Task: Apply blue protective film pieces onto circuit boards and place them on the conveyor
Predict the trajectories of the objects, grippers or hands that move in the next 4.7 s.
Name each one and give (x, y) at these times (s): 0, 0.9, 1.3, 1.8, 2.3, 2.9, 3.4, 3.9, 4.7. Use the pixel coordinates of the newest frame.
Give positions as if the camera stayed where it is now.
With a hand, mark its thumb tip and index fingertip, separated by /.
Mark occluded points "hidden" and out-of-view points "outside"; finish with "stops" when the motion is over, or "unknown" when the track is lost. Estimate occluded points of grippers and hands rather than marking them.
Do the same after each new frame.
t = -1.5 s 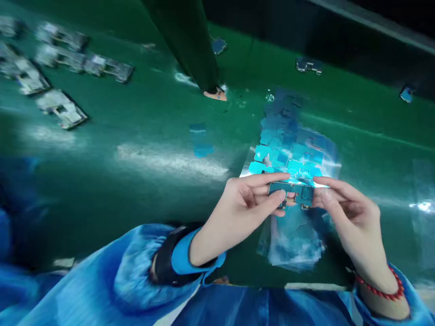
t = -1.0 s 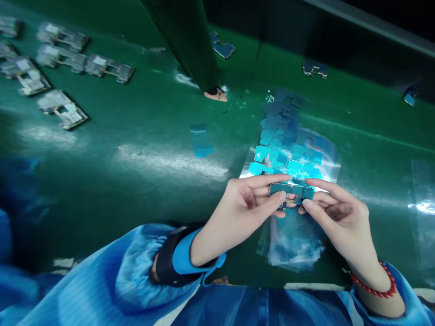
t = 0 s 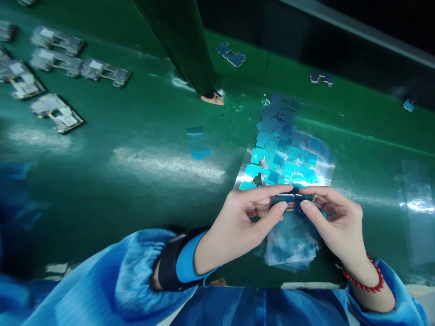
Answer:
circuit board with blue film: (292, 199) hidden hidden hidden hidden hidden hidden (332, 87) (355, 79)
left hand: (285, 208)/(293, 188) (293, 204)/(294, 188) (293, 205)/(295, 194) (291, 193)/(278, 193) (295, 210)/(292, 193) (294, 211)/(293, 194) (293, 193)/(284, 182) (281, 180)/(279, 176) (268, 170)/(273, 168)
right hand: (300, 204)/(302, 194) (306, 199)/(303, 192) (310, 198)/(307, 190) (303, 197)/(293, 186) (329, 200)/(320, 198) (335, 192)/(322, 188) (316, 194)/(310, 193) (333, 93)/(327, 103) (333, 174)/(333, 169)

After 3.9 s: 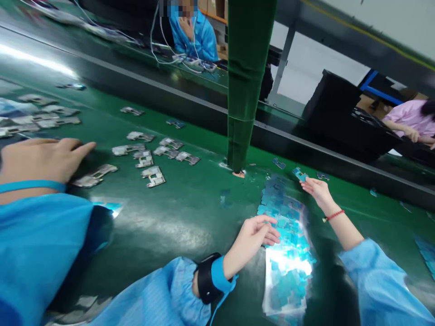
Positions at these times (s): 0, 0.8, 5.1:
circuit board with blue film: (300, 176) (337, 190) (337, 190)
left hand: (278, 224)/(276, 224) (270, 218)/(272, 217) (187, 123)/(180, 121)
right hand: (304, 176)/(302, 181) (312, 227)/(313, 225) unknown

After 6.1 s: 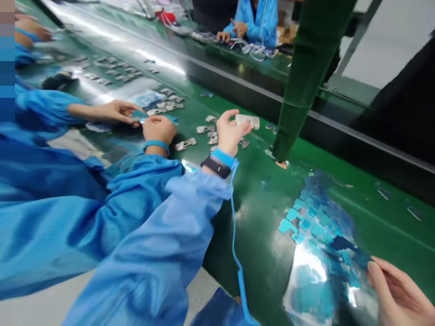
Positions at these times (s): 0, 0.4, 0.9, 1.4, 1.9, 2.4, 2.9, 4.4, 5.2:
circuit board with silver shields: (247, 120) (320, 226) (325, 250) (327, 251) (326, 253) (325, 252) (325, 252) (325, 255) (324, 255)
blue protective film piece: hidden (353, 254) (334, 251) (331, 257) (329, 258) (329, 258) (328, 258) (326, 254) (325, 254)
left hand: (253, 124)/(247, 113) (315, 217)/(317, 212) (315, 251)/(326, 238) (316, 258)/(329, 241) (315, 261)/(328, 243) (317, 261)/(328, 242) (317, 260)/(328, 243) (319, 252)/(325, 242) (317, 254)/(323, 243)

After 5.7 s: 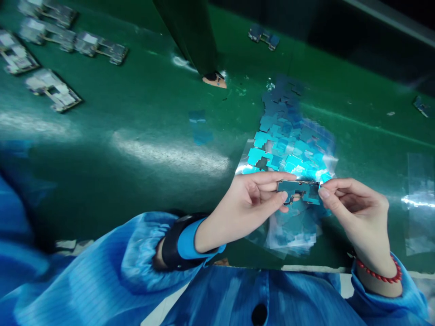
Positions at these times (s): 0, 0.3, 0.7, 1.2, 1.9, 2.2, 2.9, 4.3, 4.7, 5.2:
circuit board with silver shields: (298, 192) (299, 192) (299, 192) (299, 192) (299, 193) (300, 194) (300, 193) (293, 181) (293, 181) (299, 186)
blue protective film piece: (299, 191) (300, 191) (300, 191) (300, 191) (300, 192) (300, 193) (301, 192) (292, 198) stops
left hand: (291, 196)/(298, 179) (293, 196)/(300, 179) (292, 196)/(298, 179) (291, 197)/(298, 179) (291, 197)/(297, 181) (291, 198)/(298, 179) (291, 197)/(297, 180) (278, 178)/(294, 170) (281, 175)/(295, 166) (286, 175)/(298, 171)
right hand: (319, 193)/(321, 190) (319, 192)/(322, 191) (319, 191)/(324, 192) (319, 190)/(323, 193) (319, 191)/(322, 192) (318, 191)/(322, 192) (320, 193)/(324, 192) (309, 227)/(305, 232) (309, 235)/(300, 236) (305, 238)/(295, 241)

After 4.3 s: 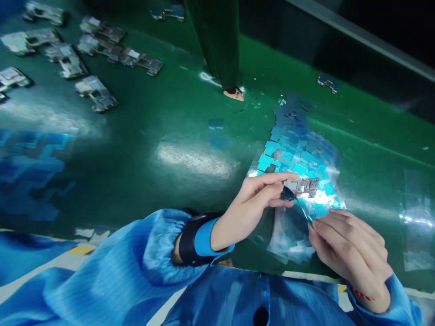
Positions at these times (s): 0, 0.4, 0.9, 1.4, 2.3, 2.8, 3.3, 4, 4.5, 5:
circuit board with silver shields: (300, 187) (299, 187) (305, 192) (296, 200) (297, 194) (301, 193) (305, 206) (303, 195) (305, 192) (307, 194)
blue protective film piece: (298, 203) (297, 203) (296, 206) (298, 201) (286, 199) (316, 187) (307, 194) (332, 197) (313, 188) (310, 193)
left hand: (287, 183)/(301, 177) (290, 181)/(301, 174) (295, 181)/(304, 179) (301, 185)/(306, 189) (299, 182)/(300, 199) (296, 181)/(298, 181) (306, 203)/(299, 201) (297, 188)/(301, 176) (295, 202)/(301, 176) (297, 212)/(306, 179)
right hand: (312, 231)/(309, 235) (312, 239)/(304, 239) (308, 242)/(299, 243) (310, 209)/(315, 219) (297, 209)/(289, 212) (324, 197)/(324, 192) (314, 197)/(316, 188) (336, 192)/(338, 192) (326, 195)/(328, 194) (326, 199)/(328, 198)

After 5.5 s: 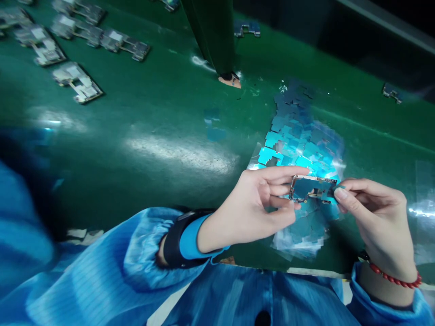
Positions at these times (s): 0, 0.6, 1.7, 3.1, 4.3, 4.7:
left hand: (299, 212)/(316, 174) (298, 212)/(314, 173) (299, 211)/(313, 173) (301, 201)/(310, 174) (300, 188)/(300, 171) (301, 188)/(300, 170)

